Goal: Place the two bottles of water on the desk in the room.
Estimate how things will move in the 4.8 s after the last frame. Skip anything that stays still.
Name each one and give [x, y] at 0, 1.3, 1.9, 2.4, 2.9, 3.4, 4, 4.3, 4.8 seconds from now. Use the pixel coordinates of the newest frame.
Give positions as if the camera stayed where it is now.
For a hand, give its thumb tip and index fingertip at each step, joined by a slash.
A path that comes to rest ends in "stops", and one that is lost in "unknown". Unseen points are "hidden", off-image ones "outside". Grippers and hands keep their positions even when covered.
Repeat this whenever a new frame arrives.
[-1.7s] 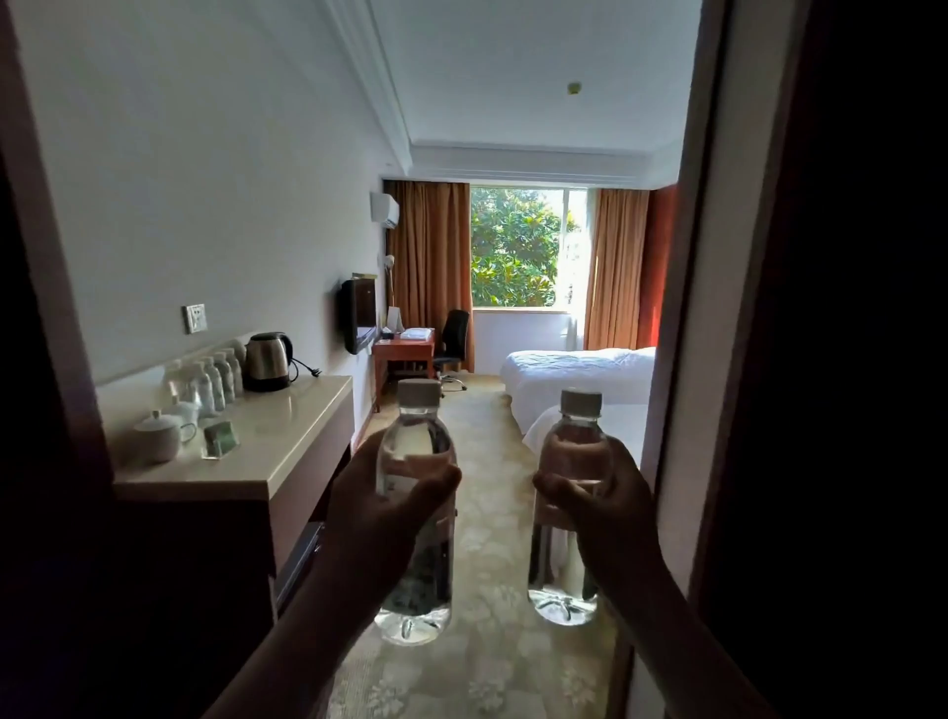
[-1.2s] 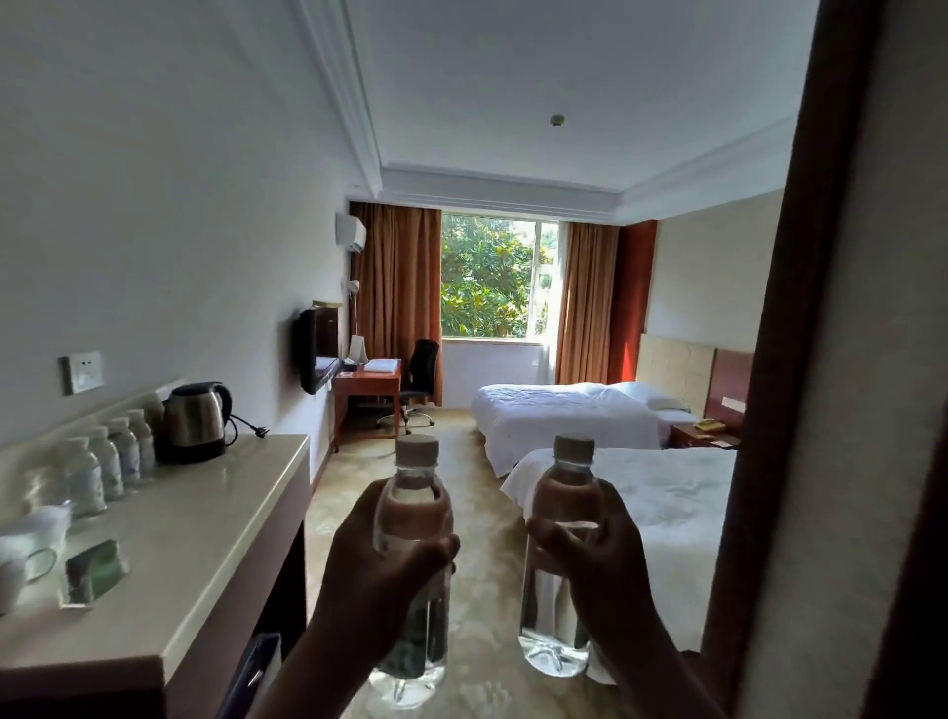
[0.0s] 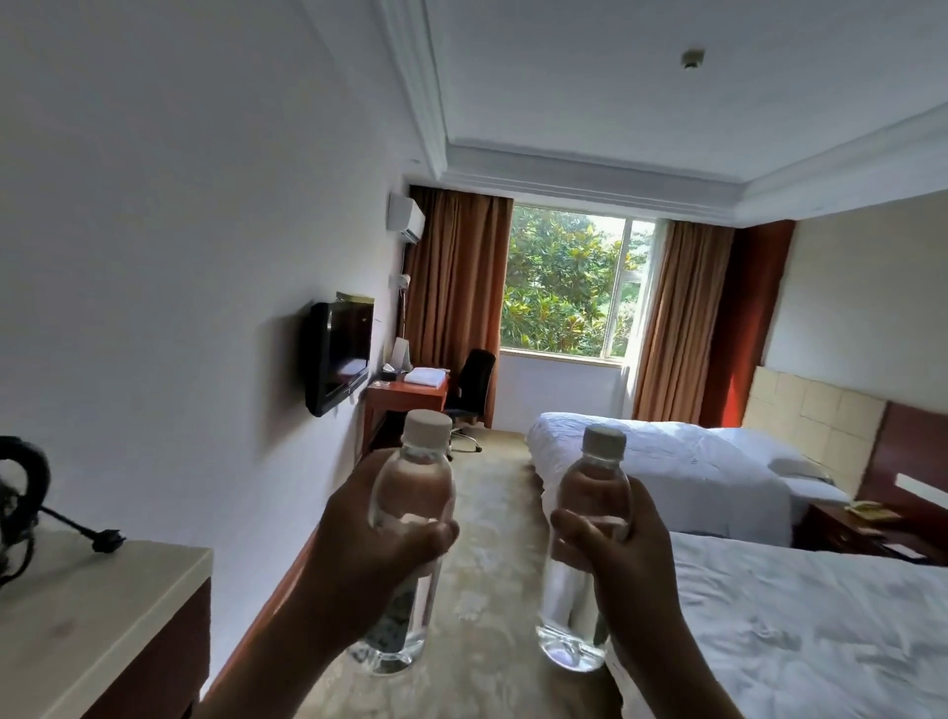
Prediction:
clear water bottle with white cap: [406, 546] [496, 351] [478, 330] [496, 324] [481, 323] [476, 315] [468, 316] [453, 317] [431, 333]
clear water bottle with white cap: [587, 551] [531, 346] [501, 326] [516, 323] [500, 319] [490, 312] [483, 309] [469, 308] [444, 316]
left hand: [452, 528]/[437, 473] [507, 346]/[499, 338] [486, 326]/[484, 323] [502, 322]/[500, 317] [486, 320]/[484, 317] [480, 314]/[479, 312] [470, 315]/[466, 314] [454, 316]/[450, 315] [429, 339]/[423, 339]
right hand: [547, 521]/[575, 475] [520, 352]/[526, 346] [497, 328]/[502, 324] [511, 325]/[514, 323] [495, 324]/[498, 320] [488, 317]/[491, 315] [476, 319]/[477, 316] [458, 321]/[459, 317] [432, 340]/[432, 335]

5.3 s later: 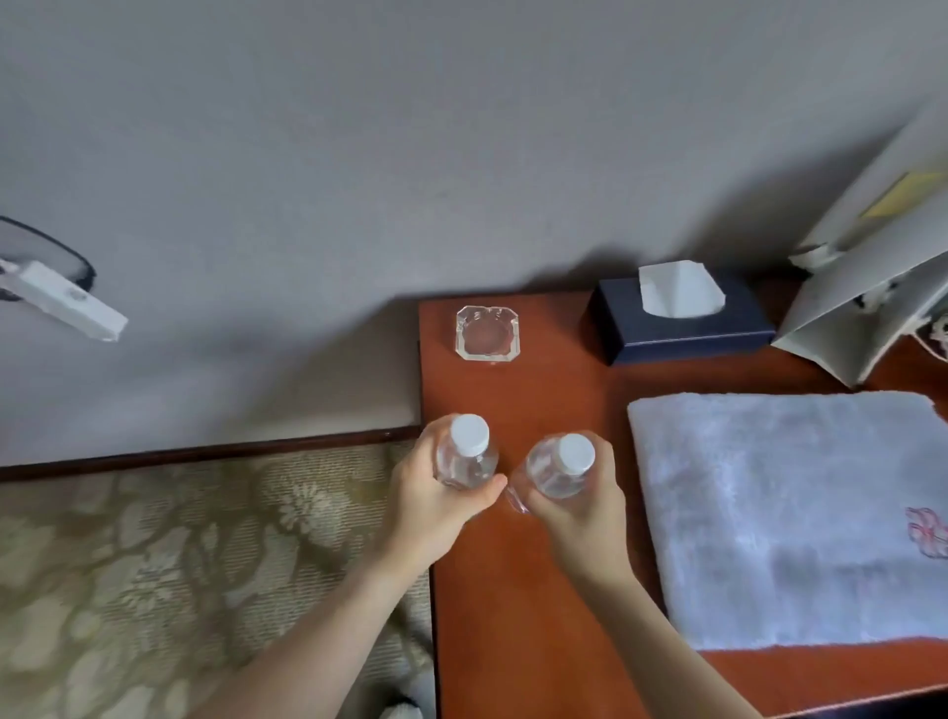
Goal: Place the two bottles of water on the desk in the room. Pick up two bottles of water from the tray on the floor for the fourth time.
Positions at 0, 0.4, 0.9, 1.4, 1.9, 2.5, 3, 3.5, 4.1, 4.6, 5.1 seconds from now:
clear water bottle with white cap: [465, 457] [485, 456] [482, 431] [480, 362] [480, 361] [486, 372] [486, 372] hidden hidden hidden hidden
clear water bottle with white cap: [551, 471] [559, 455] [544, 417] [527, 335] [519, 324] [533, 371] [533, 371] hidden hidden hidden hidden
left hand: [503, 483]/[474, 424] [510, 481]/[483, 430] [501, 471]/[471, 436] [495, 406]/[465, 394] [496, 406]/[459, 392] [479, 427]/[426, 400] unknown
right hand: [513, 482]/[558, 442] [509, 483]/[552, 439] [510, 470]/[542, 433] [505, 399]/[535, 374] [502, 393]/[527, 381] [522, 405]/[575, 369] outside unknown

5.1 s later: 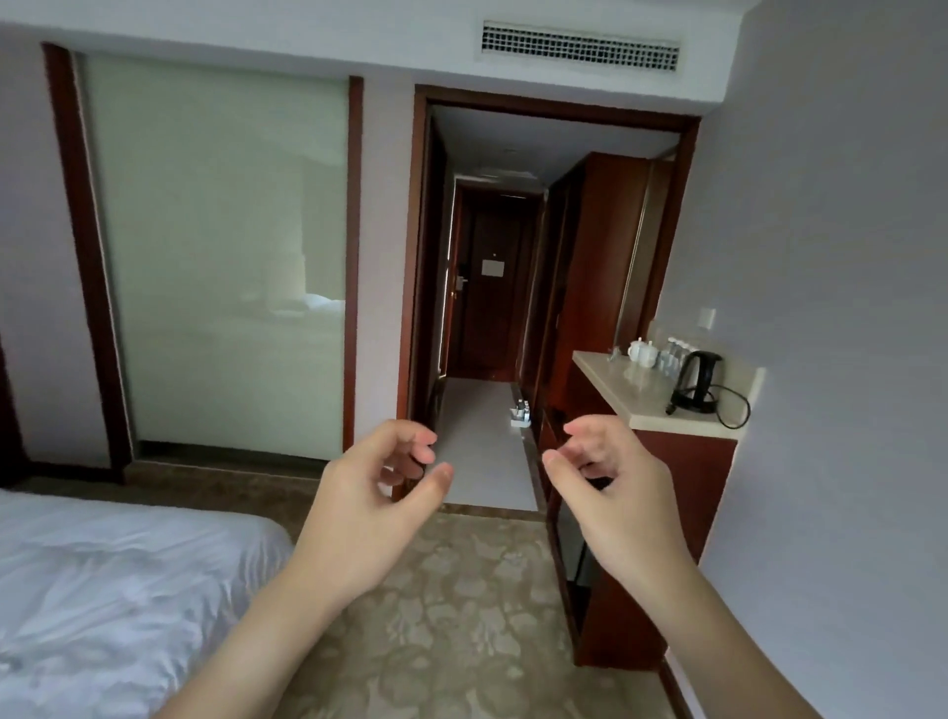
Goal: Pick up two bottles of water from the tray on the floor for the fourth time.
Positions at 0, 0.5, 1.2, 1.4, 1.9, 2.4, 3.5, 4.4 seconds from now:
left hand: [447, 468]/[440, 448] [503, 353]/[502, 344] [495, 308]/[497, 305] [492, 300]/[493, 296] [501, 298]/[501, 294] [502, 286]/[500, 283] [503, 276]/[502, 273] [510, 295]/[510, 293]
right hand: [545, 457]/[557, 435] [540, 361]/[548, 350] [526, 305]/[529, 299] [521, 299]/[525, 292] [521, 296]/[526, 289] [517, 285]/[520, 279] [511, 277]/[514, 276] [518, 294]/[519, 290]

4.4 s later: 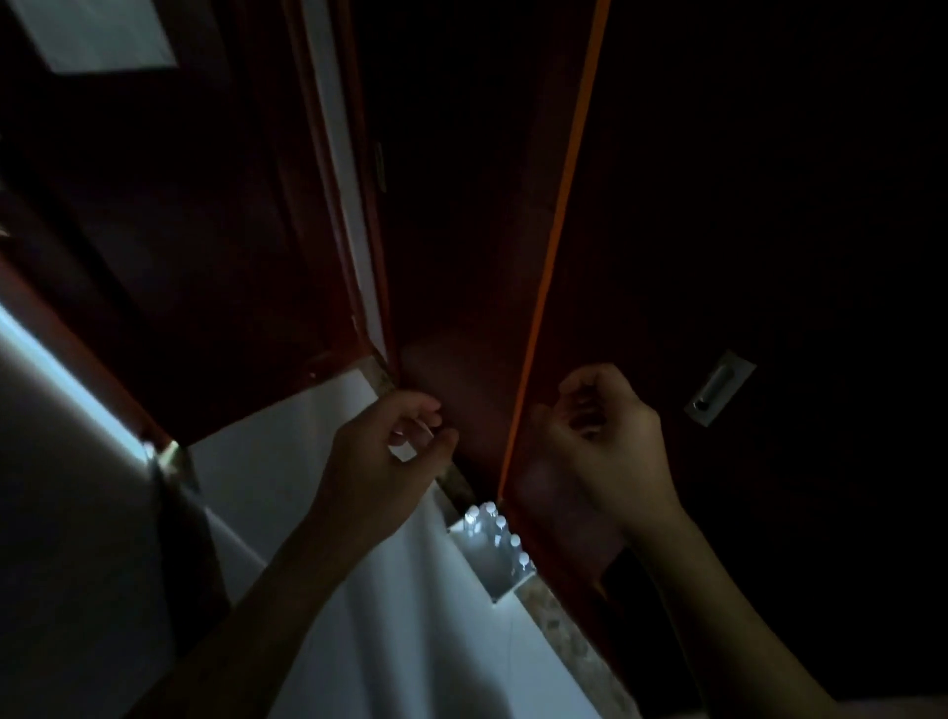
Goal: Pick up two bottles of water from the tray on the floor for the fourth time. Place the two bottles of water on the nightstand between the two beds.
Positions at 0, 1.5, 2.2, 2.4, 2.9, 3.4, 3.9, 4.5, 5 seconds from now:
clear water bottle with white cap: [472, 523] [474, 522] [488, 460] [493, 380] [485, 164] [506, 67] outside hidden hidden
clear water bottle with white cap: [523, 568] [525, 568] [521, 492] [526, 409] [537, 177] [610, 123] hidden hidden hidden
left hand: [450, 439]/[447, 416] [479, 534]/[476, 515] [491, 474]/[494, 456] [496, 389]/[500, 377] [496, 164]/[513, 142] [526, 43]/[553, 57] outside unknown
right hand: [546, 418]/[559, 397] [508, 565]/[528, 556] [505, 490]/[525, 484] [516, 404]/[533, 394] [526, 156]/[550, 134] [579, 85]/[641, 43] unknown

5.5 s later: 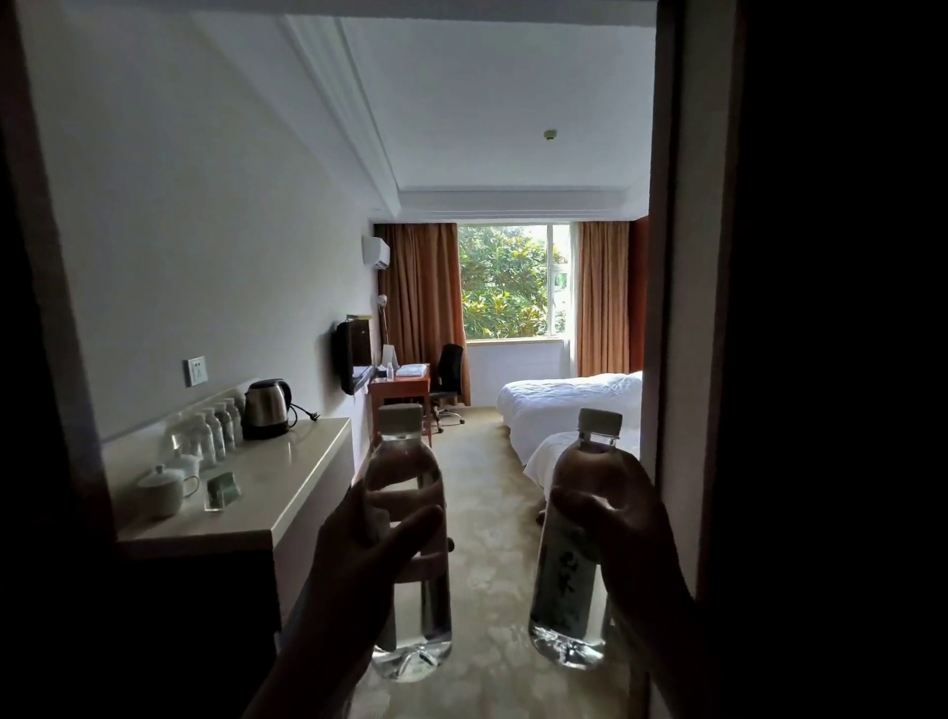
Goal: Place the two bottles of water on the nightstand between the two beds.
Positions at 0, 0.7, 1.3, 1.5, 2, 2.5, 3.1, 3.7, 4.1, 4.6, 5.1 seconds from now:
clear water bottle with white cap: [406, 544] [415, 402] [426, 362] [437, 358] [425, 342] [425, 334] [444, 328] [447, 322] [461, 320] [482, 317] [498, 314]
clear water bottle with white cap: [582, 541] [490, 401] [479, 368] [488, 363] [467, 348] [459, 336] [472, 330] [469, 323] [481, 322] [499, 319] [511, 317]
left hand: [441, 519]/[426, 480] [433, 392]/[425, 382] [435, 353]/[433, 350] [443, 351]/[443, 347] [431, 338]/[430, 334] [428, 329]/[429, 327] [448, 325]/[447, 322] [451, 320]/[450, 317] [465, 317]/[465, 316] [484, 315]/[486, 314] [499, 312]/[503, 310]
right hand: [553, 501]/[564, 464] [475, 384]/[485, 370] [470, 354]/[478, 354] [480, 353]/[486, 349] [461, 341]/[464, 337] [453, 329]/[460, 327] [468, 325]/[471, 322] [465, 319]/[469, 317] [478, 318]/[482, 316] [496, 315]/[501, 314] [510, 314]/[515, 314]

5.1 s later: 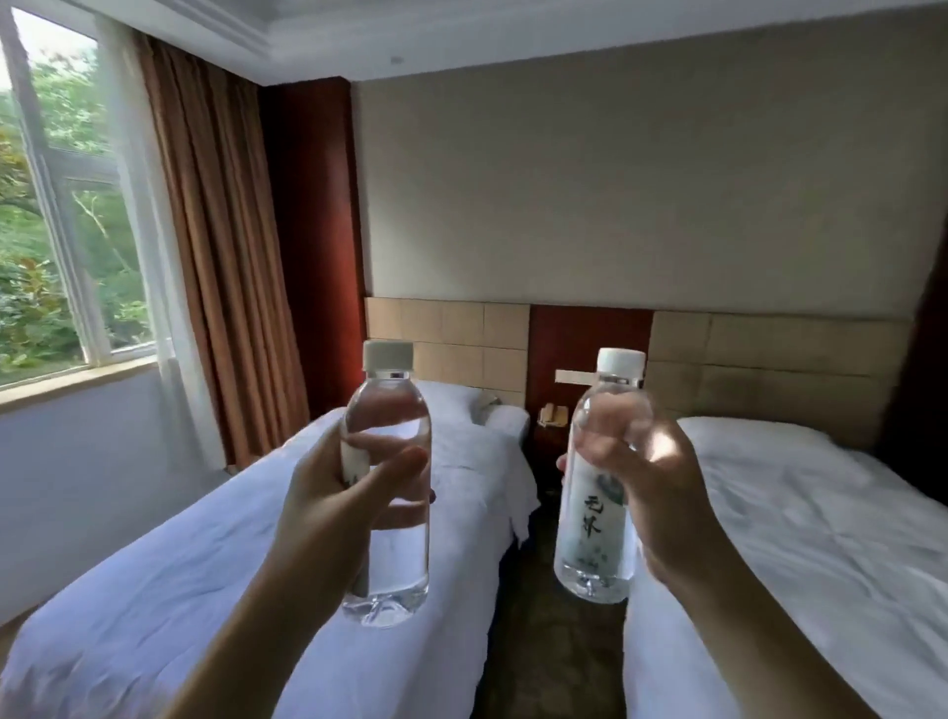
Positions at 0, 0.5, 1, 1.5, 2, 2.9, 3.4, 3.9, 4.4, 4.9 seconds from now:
clear water bottle with white cap: [387, 485] [520, 395] [550, 341] [543, 316] [569, 312] [586, 335] [590, 382] [590, 410] stops
clear water bottle with white cap: [606, 477] [634, 415] [610, 352] [588, 321] [607, 320] [604, 336] [604, 381] [603, 412] stops
left hand: [425, 458]/[415, 409] [544, 394]/[535, 369] [567, 344]/[560, 326] [555, 313]/[550, 303] [577, 312]/[576, 304] [591, 336]/[588, 332] [595, 384]/[591, 380] [595, 414]/[591, 407] [593, 420]/[591, 414] [592, 420]/[592, 414]
right hand: [578, 447]/[583, 419] [618, 394]/[629, 377] [597, 339]/[609, 328] [579, 313]/[591, 308] [600, 312]/[610, 310] [599, 337]/[605, 331] [599, 384]/[602, 378] [598, 416]/[602, 408] [598, 424]/[603, 422] [600, 423]/[601, 418]

